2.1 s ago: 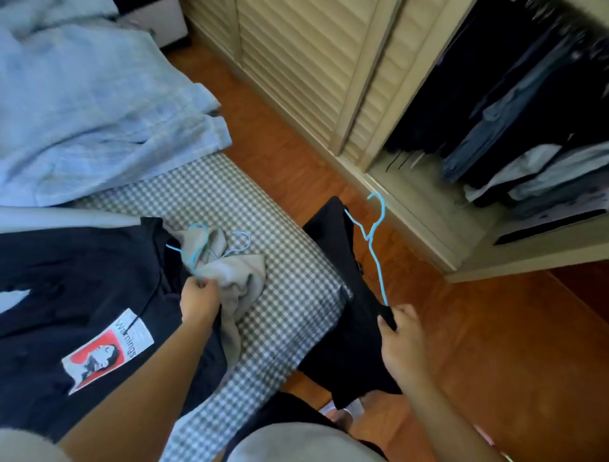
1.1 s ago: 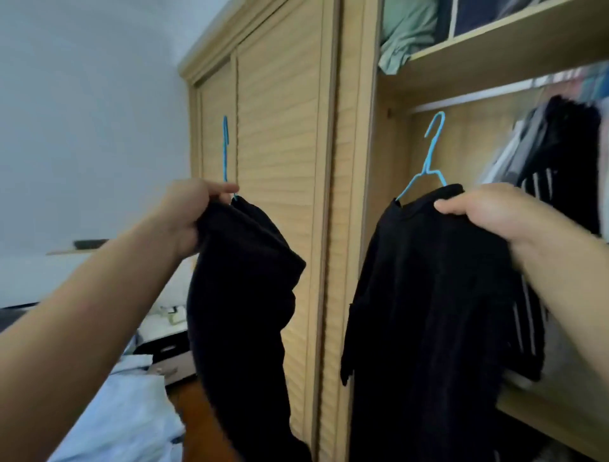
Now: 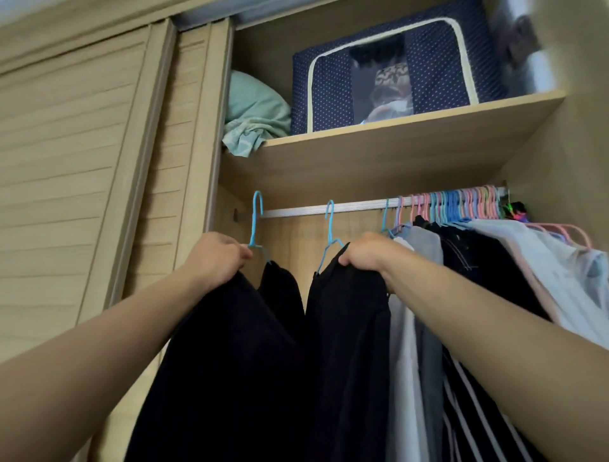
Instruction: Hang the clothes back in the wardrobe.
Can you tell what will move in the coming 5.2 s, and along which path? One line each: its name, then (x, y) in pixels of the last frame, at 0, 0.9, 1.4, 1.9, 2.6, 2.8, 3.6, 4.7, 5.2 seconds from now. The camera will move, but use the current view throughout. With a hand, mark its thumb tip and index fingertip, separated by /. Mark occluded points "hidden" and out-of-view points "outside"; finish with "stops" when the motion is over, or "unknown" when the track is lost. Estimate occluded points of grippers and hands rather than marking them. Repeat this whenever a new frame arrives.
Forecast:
plain black top on blue hanger: (347, 362) (293, 319) (331, 326) (341, 321) (330, 317) stops
black hoodie with red and white print: (228, 371) (249, 335) (265, 337) (279, 339) (301, 352) (330, 359) (384, 338) (363, 418) (363, 418)
left hand: (251, 251)/(252, 258) (235, 254)/(239, 254) unknown
right hand: (343, 246)/(348, 252) (368, 236)/(369, 232) (395, 245)/(400, 242) (360, 264)/(369, 242) (337, 254)/(345, 267) (310, 287)/(316, 295) (378, 243)/(379, 239) (325, 324)/(328, 330) outside

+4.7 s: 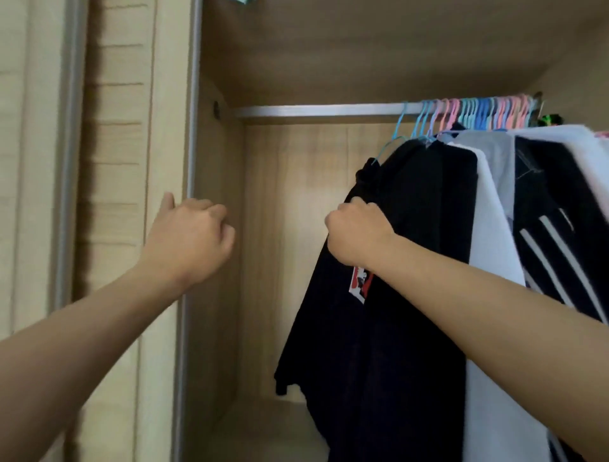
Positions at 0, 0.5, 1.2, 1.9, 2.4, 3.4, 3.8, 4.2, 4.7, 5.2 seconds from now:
left hand: (226, 229)/(210, 238) outside unknown
right hand: (343, 233)/(346, 239) outside unknown

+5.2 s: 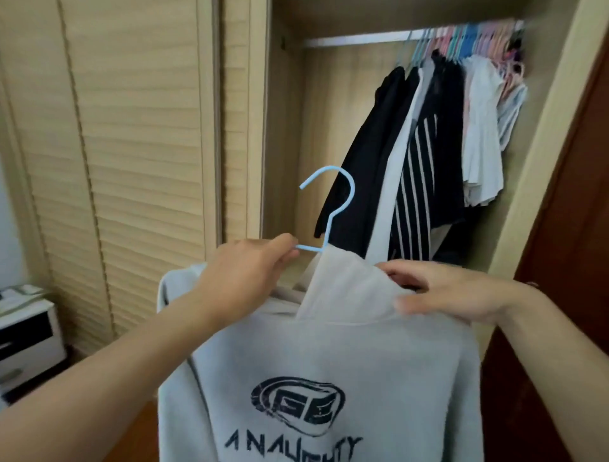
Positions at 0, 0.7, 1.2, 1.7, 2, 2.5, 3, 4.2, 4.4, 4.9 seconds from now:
light grey hoodie with black logo: (319, 391) (340, 266) (350, 187) (290, 146) (273, 104) (303, 122) (325, 131) hidden hidden hidden
left hand: (296, 248)/(287, 250) (305, 174)/(304, 172) (327, 80)/(318, 88) (278, 107)/(281, 92) (274, 95)/(268, 65) (271, 100)/(268, 83) (268, 112)/(266, 97) (90, 349)/(99, 341) outside/(2, 446) outside
right hand: (384, 312)/(364, 282) (403, 197)/(401, 216) (378, 123)/(371, 127) (341, 117)/(343, 122) (336, 47)/(338, 50) (351, 57)/(362, 51) (393, 74)/(403, 69) (130, 275)/(126, 280) (60, 329)/(55, 336) outside

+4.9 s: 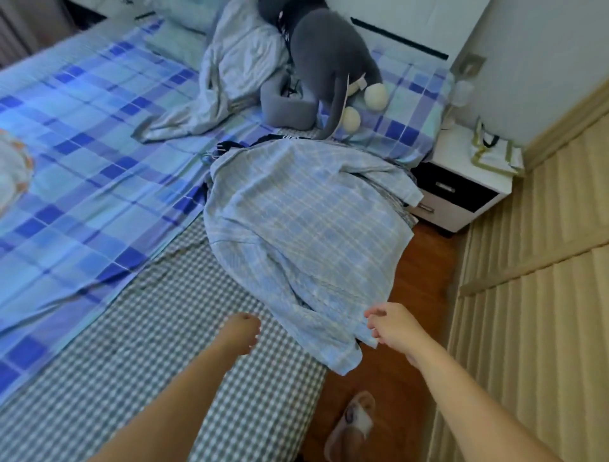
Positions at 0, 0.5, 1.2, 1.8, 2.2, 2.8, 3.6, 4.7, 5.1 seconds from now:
light blue plaid shirt: (309, 233) (309, 233) (309, 217) (336, 235) (335, 240) (334, 239) (360, 222) hidden hidden
grey streaked shirt on pink hanger: hidden (396, 203) (396, 203) (396, 203) (396, 203) (267, 172) (340, 152) hidden hidden
left hand: (256, 323)/(260, 328) (228, 241)/(217, 241) (225, 200)/(214, 197) (307, 246)/(309, 242) (232, 202)/(229, 188) (253, 168)/(246, 171) (352, 173)/(343, 186) unknown
right hand: (372, 319)/(363, 317) (311, 219)/(311, 210) (297, 226)/(305, 212) (317, 222)/(312, 232) (315, 221)/(312, 226) (316, 224)/(311, 230) (376, 185)/(372, 178) unknown

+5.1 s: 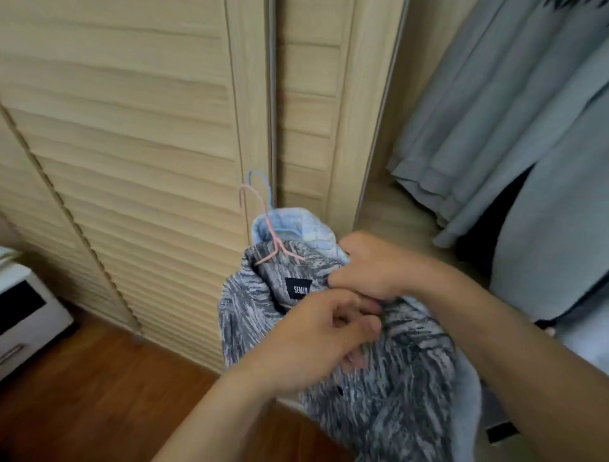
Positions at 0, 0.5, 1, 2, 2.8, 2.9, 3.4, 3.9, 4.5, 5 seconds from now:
light blue plaid shirt: (309, 233) outside hidden outside outside outside outside outside stops
grey streaked shirt on pink hanger: (362, 381) outside (606, 166) outside outside outside outside outside outside outside
left hand: (370, 311)/(373, 321) (481, 107)/(488, 183) unknown
right hand: (328, 281)/(343, 280) (500, 375)/(497, 356) unknown

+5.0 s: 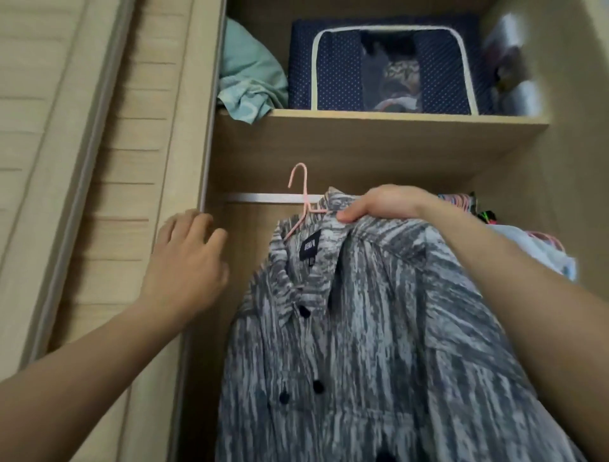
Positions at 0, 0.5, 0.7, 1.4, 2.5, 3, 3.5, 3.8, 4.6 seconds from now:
grey streaked shirt on pink hanger: (362, 352) (303, 316) (320, 332) (338, 338) hidden hidden hidden hidden hidden
left hand: (218, 265)/(213, 240) (196, 262)/(201, 230) (197, 267)/(195, 234) (205, 255)/(201, 236) unknown
right hand: (332, 213)/(335, 218) (314, 212)/(320, 216) (343, 244)/(346, 243) (357, 245)/(365, 226) unknown

